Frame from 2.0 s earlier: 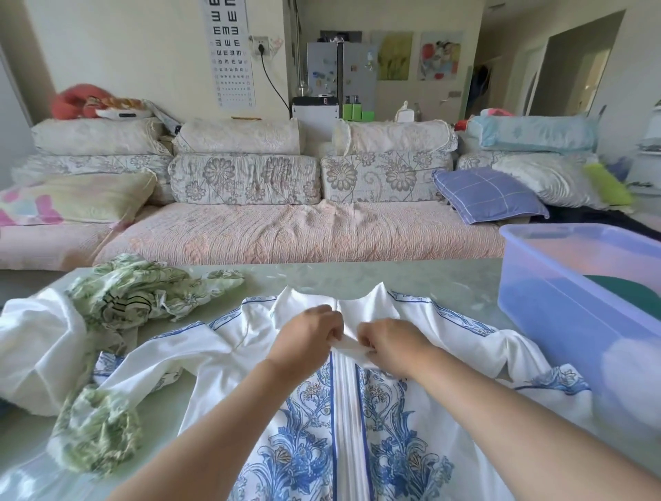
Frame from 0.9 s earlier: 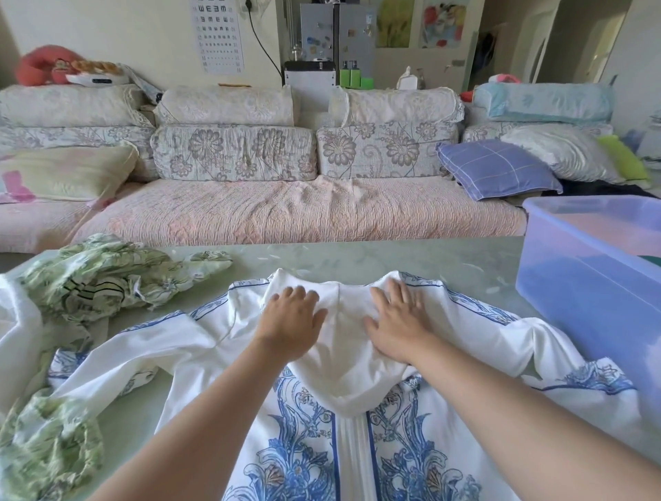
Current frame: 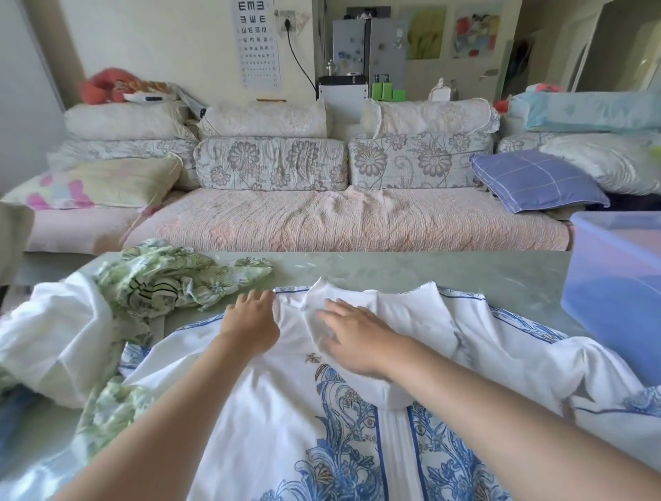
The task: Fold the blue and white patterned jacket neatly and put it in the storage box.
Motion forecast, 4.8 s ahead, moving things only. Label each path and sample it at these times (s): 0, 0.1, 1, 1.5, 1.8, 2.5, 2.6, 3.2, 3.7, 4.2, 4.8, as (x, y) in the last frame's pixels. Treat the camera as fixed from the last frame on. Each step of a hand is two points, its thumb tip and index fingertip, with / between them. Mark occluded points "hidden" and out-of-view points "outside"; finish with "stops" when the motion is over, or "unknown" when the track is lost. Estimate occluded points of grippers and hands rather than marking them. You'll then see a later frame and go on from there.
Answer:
blue and white patterned jacket: (390, 403) (388, 409) (361, 416) (389, 412) (390, 411) (398, 418) (394, 418) (392, 412) (389, 410) stops
left hand: (264, 319)/(270, 292) (244, 332)/(243, 304) (173, 302)/(177, 304) (289, 338)/(289, 314) (300, 378)/(300, 360) (351, 338)/(363, 330) (318, 329)/(339, 329) (280, 340)/(304, 338) (285, 354)/(283, 358) (280, 312)/(287, 305) (313, 339)/(303, 314)
right hand: (325, 333)/(317, 304) (293, 348)/(290, 313) (215, 372)/(226, 308) (362, 312)/(347, 316) (371, 348)/(351, 336) (394, 371)/(375, 330) (420, 353)/(395, 326) (457, 327)/(463, 332) (443, 331)/(448, 342) (443, 311)/(441, 322) (403, 347)/(395, 320)

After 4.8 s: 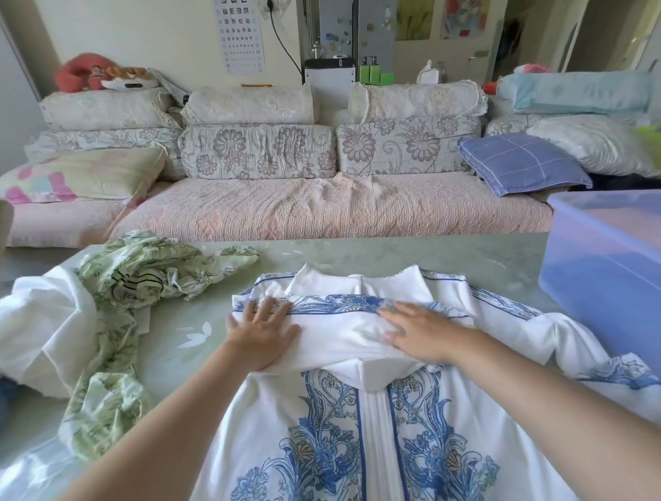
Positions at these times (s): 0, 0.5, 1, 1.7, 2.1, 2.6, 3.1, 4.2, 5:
blue and white patterned jacket: (372, 386) (371, 390) (377, 395) (382, 397) (376, 394) stops
left hand: (299, 325)/(289, 301) (380, 355)/(379, 322) (451, 348)/(458, 322) (529, 317)/(509, 313) (303, 293)/(305, 271) (267, 311)/(270, 284) (303, 340)/(293, 314) (295, 292)/(304, 280) (304, 352)/(293, 321)
right hand: (386, 329)/(379, 304) (418, 347)/(412, 316) (565, 355)/(530, 340) (569, 320)/(546, 297) (473, 355)/(445, 308) (468, 354)/(422, 317) (447, 364)/(388, 329) (424, 290)/(420, 274) (361, 363)/(353, 325)

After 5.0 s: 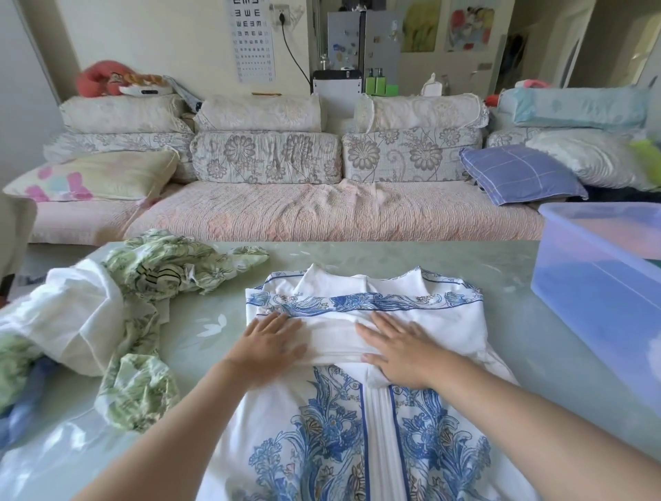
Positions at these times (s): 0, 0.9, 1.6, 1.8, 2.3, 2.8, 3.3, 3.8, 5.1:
blue and white patterned jacket: (372, 382) (362, 374) (383, 375) (381, 378) (384, 379) (384, 375) (374, 343) (372, 336) (379, 364)
left hand: (312, 341)/(301, 315) (282, 309)/(269, 311) (330, 314)/(349, 306) (316, 295)/(329, 291) (340, 299)/(345, 303) (323, 287)/(331, 276) (316, 272)/(315, 242) (335, 279)/(327, 263) (295, 361)/(291, 360)
right hand: (363, 353)/(357, 319) (284, 349)/(292, 314) (359, 295)/(371, 282) (363, 308)/(359, 282) (369, 316)/(363, 298) (365, 274)/(374, 268) (352, 259)/(364, 256) (345, 270)/(342, 252) (328, 406)/(316, 385)

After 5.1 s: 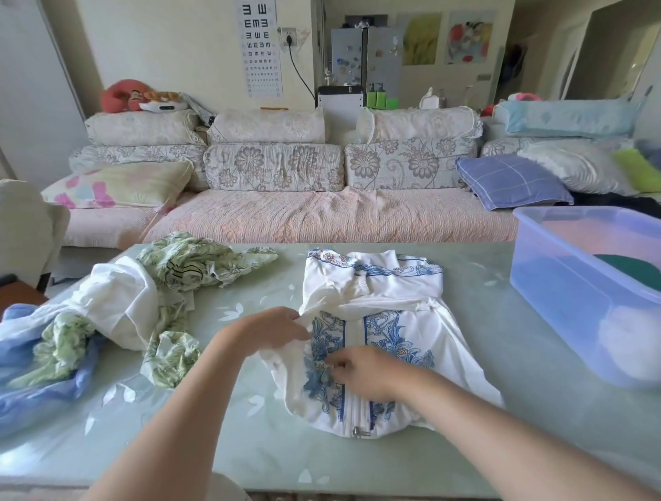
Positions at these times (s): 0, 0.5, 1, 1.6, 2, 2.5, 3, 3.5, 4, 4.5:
left hand: (304, 333)/(301, 333) (339, 347)/(350, 352) (333, 425)/(342, 357) (325, 295)/(327, 278) (350, 308)/(333, 280) (364, 334)/(337, 284) (357, 329)/(344, 295) (346, 361)/(341, 356) (325, 416)/(332, 405) (377, 408)/(373, 349)
right hand: (331, 366)/(321, 353) (366, 369)/(365, 363) (365, 384)/(342, 344) (365, 282)/(364, 294) (355, 276)/(349, 265) (362, 271)/(353, 266) (355, 294)/(355, 279) (359, 407)/(354, 371) (374, 409)/(374, 405) (372, 395)/(365, 365)

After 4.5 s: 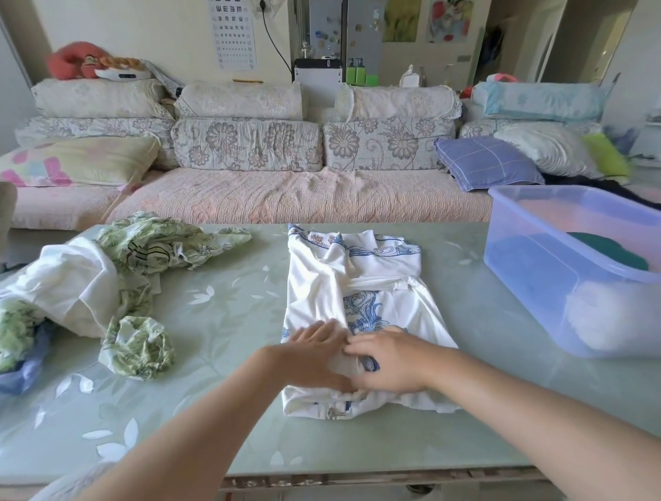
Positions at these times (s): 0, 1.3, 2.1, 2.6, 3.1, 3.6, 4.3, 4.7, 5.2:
blue and white patterned jacket: (359, 313) (366, 308) (338, 313) (334, 307) (333, 315) (332, 309) (336, 312) (327, 316) (326, 317)
left hand: (352, 386)/(349, 329) (370, 281)/(358, 255) (324, 260)/(324, 249) (299, 247)/(300, 244) (319, 262)/(320, 255) (316, 256)/(313, 240) (327, 309)/(342, 306) (272, 334)/(304, 342) (307, 376)/(329, 365)
right hand: (347, 374)/(341, 345) (402, 278)/(409, 277) (348, 243)/(337, 239) (329, 220)/(316, 203) (324, 254)/(330, 240) (334, 275)/(332, 263) (380, 328)/(382, 331) (356, 342)/(338, 340) (377, 376)/(362, 372)

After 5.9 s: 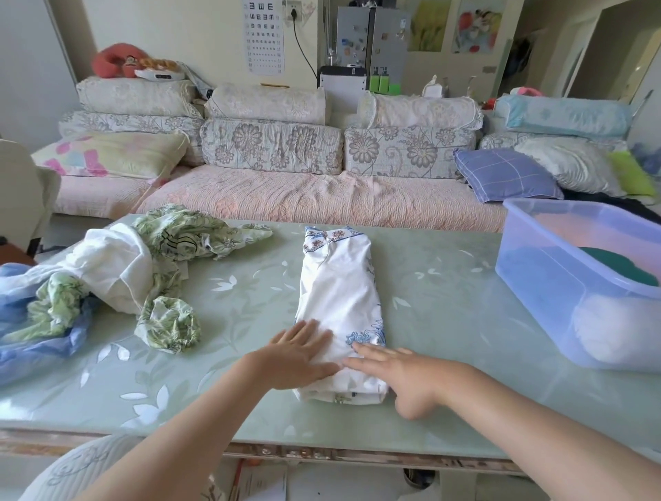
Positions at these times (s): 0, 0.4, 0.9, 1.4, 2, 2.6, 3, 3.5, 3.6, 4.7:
blue and white patterned jacket: (340, 310) (338, 310) (348, 310) (348, 305) (348, 307) (348, 304) (347, 302) (348, 300) (350, 302) (354, 306)
left hand: (337, 366)/(332, 329) (348, 386)/(353, 348) (321, 357)/(342, 332) (364, 343)/(373, 332) (324, 334)/(332, 316) (321, 305)/(313, 313) (308, 331)/(326, 333) (307, 342)/(312, 343) (303, 343)/(311, 344) (350, 374)/(355, 324)
right hand: (404, 392)/(343, 355) (388, 386)/(348, 367) (381, 340)/(377, 343) (379, 316)/(379, 292) (376, 337)/(367, 311) (377, 304)/(385, 306) (368, 334)/(377, 329) (409, 355)/(397, 354) (409, 352)/(398, 355) (387, 322)/(378, 308)

